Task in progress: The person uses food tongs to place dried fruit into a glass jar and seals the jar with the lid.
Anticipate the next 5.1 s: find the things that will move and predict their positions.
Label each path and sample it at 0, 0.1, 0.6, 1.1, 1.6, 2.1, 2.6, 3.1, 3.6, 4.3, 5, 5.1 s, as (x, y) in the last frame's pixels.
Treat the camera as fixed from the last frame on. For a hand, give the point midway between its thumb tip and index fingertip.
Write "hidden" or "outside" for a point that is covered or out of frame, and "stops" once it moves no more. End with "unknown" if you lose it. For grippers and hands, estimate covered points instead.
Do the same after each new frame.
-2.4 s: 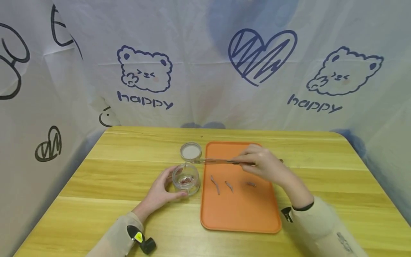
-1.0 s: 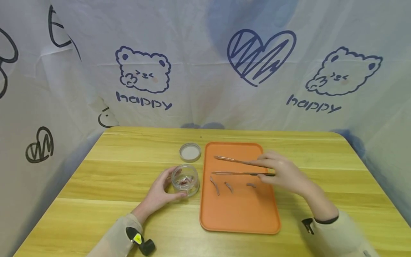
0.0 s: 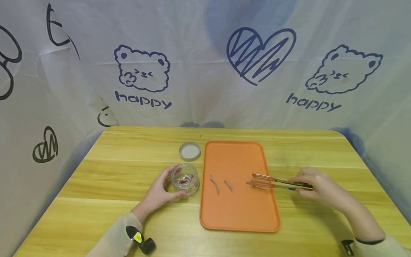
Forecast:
metal food tongs: (287, 184) (287, 184) (287, 187) (286, 182) (282, 171) (257, 164) (229, 166) (223, 169) (231, 169) (265, 182) (264, 189) (264, 190)
short dried fruit strip: (250, 183) (250, 183) (250, 184) (248, 175) (242, 164) (217, 160) (189, 167) hidden hidden hidden hidden hidden
right hand: (286, 184) (286, 184) (284, 186) (284, 181) (281, 172) (256, 164) (228, 165) (222, 168) (229, 169) (262, 181) (262, 190) (262, 190)

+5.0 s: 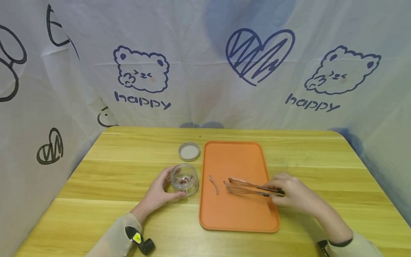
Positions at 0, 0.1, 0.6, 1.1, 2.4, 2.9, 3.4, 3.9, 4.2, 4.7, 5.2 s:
metal food tongs: (263, 190) (263, 190) (263, 191) (264, 190) (232, 166) (225, 169) (225, 169) (241, 172) (247, 184) (248, 193) (252, 188)
medium dried fruit strip: (227, 186) (227, 186) (224, 186) (224, 187) (188, 166) (182, 170) hidden hidden hidden hidden hidden
right hand: (261, 190) (261, 190) (261, 190) (263, 189) (233, 166) (224, 168) (224, 169) (240, 173) (247, 184) (247, 192) (250, 188)

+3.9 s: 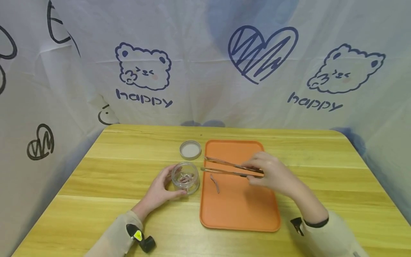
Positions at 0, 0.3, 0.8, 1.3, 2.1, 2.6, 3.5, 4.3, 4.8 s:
metal food tongs: (242, 171) (249, 183) (249, 191) (254, 187) (254, 187) (257, 179) (240, 165) (224, 171) (238, 168)
long dried fruit strip: (215, 183) (215, 183) (215, 183) (215, 181) (215, 184) (217, 175) (196, 160) (185, 171) hidden
right hand: (241, 171) (248, 183) (249, 191) (251, 187) (254, 186) (256, 180) (242, 166) (225, 172) (238, 168)

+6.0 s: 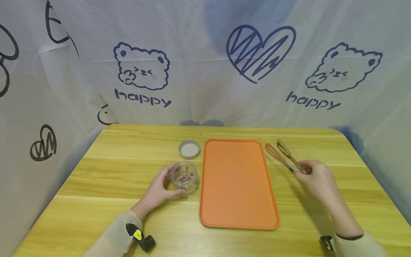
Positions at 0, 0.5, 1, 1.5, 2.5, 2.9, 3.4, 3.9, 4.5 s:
round gray jar lid: (189, 149) (189, 149) (189, 149) (189, 149) (189, 149) (189, 149) (189, 149) (190, 149) (205, 152)
metal food tongs: (295, 168) (296, 176) (289, 181) stops
right hand: (290, 166) (290, 172) (282, 176) (282, 178) (203, 139) (193, 142) (190, 148) (192, 146) (208, 150)

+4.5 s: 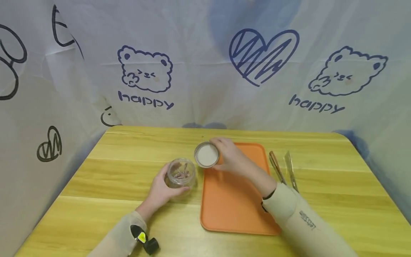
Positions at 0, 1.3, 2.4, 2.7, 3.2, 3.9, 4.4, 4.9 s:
clear glass jar: (181, 176) (189, 179) (190, 180) (190, 179) (189, 185) (191, 184) (191, 175) (190, 184)
round gray jar lid: (207, 155) (196, 174) (195, 175) (194, 173) (194, 180) (196, 178) (195, 169) (195, 178)
left hand: (184, 173) (193, 176) (195, 177) (194, 175) (193, 182) (194, 180) (195, 171) (193, 180)
right hand: (210, 152) (189, 170) (197, 171) (197, 170) (195, 176) (196, 176) (196, 167) (195, 175)

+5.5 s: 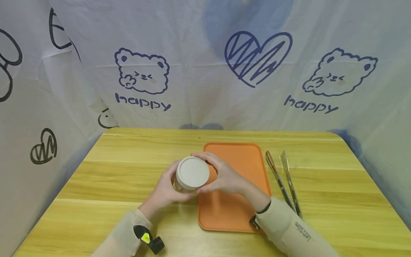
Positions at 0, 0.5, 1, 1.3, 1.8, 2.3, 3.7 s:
clear glass jar: (189, 178) (191, 182) (191, 181) (191, 176) (192, 172) (186, 170) (185, 179)
round gray jar lid: (193, 173) (194, 176) (194, 176) (194, 171) (195, 167) (188, 164) (185, 173)
right hand: (194, 171) (192, 175) (191, 174) (192, 169) (192, 166) (197, 164) (203, 166)

